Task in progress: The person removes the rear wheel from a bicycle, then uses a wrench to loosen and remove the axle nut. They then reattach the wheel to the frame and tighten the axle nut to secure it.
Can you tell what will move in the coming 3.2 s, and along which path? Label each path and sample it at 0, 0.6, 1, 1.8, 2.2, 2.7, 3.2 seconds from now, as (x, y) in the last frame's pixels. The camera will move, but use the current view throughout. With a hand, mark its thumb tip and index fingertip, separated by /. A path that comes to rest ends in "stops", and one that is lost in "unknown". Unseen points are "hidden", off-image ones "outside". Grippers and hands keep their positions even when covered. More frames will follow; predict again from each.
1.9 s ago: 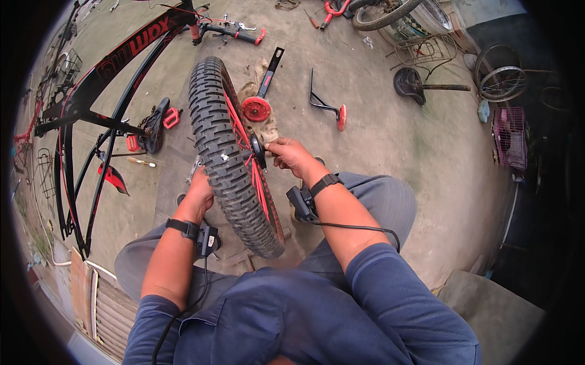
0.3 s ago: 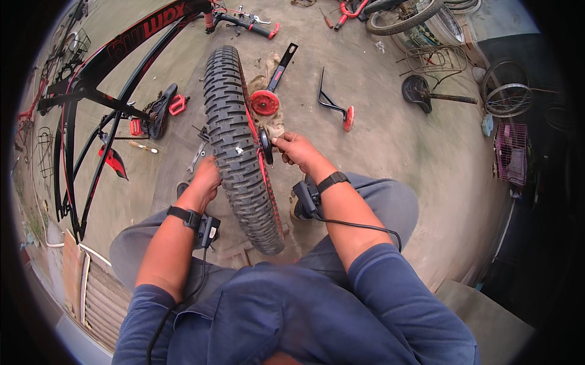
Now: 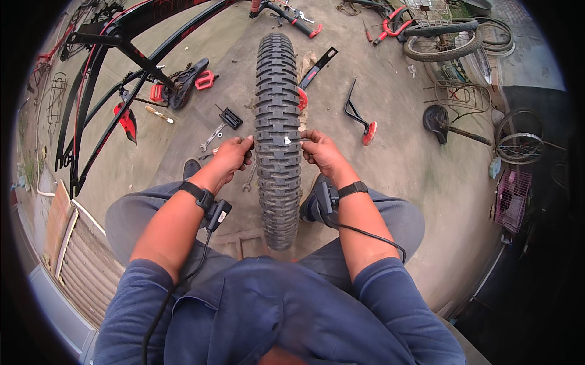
bicycle rear wheel with knobby tire and red spokes: (278, 142) (290, 140) (292, 140) (293, 140) (295, 141) (268, 140) (258, 139)

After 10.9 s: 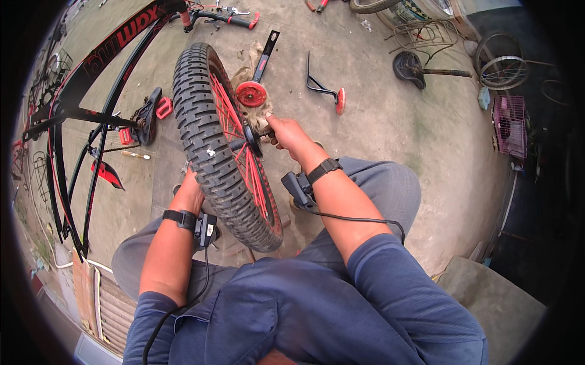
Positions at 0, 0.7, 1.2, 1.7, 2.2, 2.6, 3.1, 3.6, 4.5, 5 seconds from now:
bicycle rear wheel with knobby tire and red spokes: (228, 147) (228, 146) (251, 141) (256, 138) stops
right hand: (268, 111)/(264, 129) (270, 111)/(264, 130) (270, 123)/(271, 133) (278, 127)/(275, 131) stops

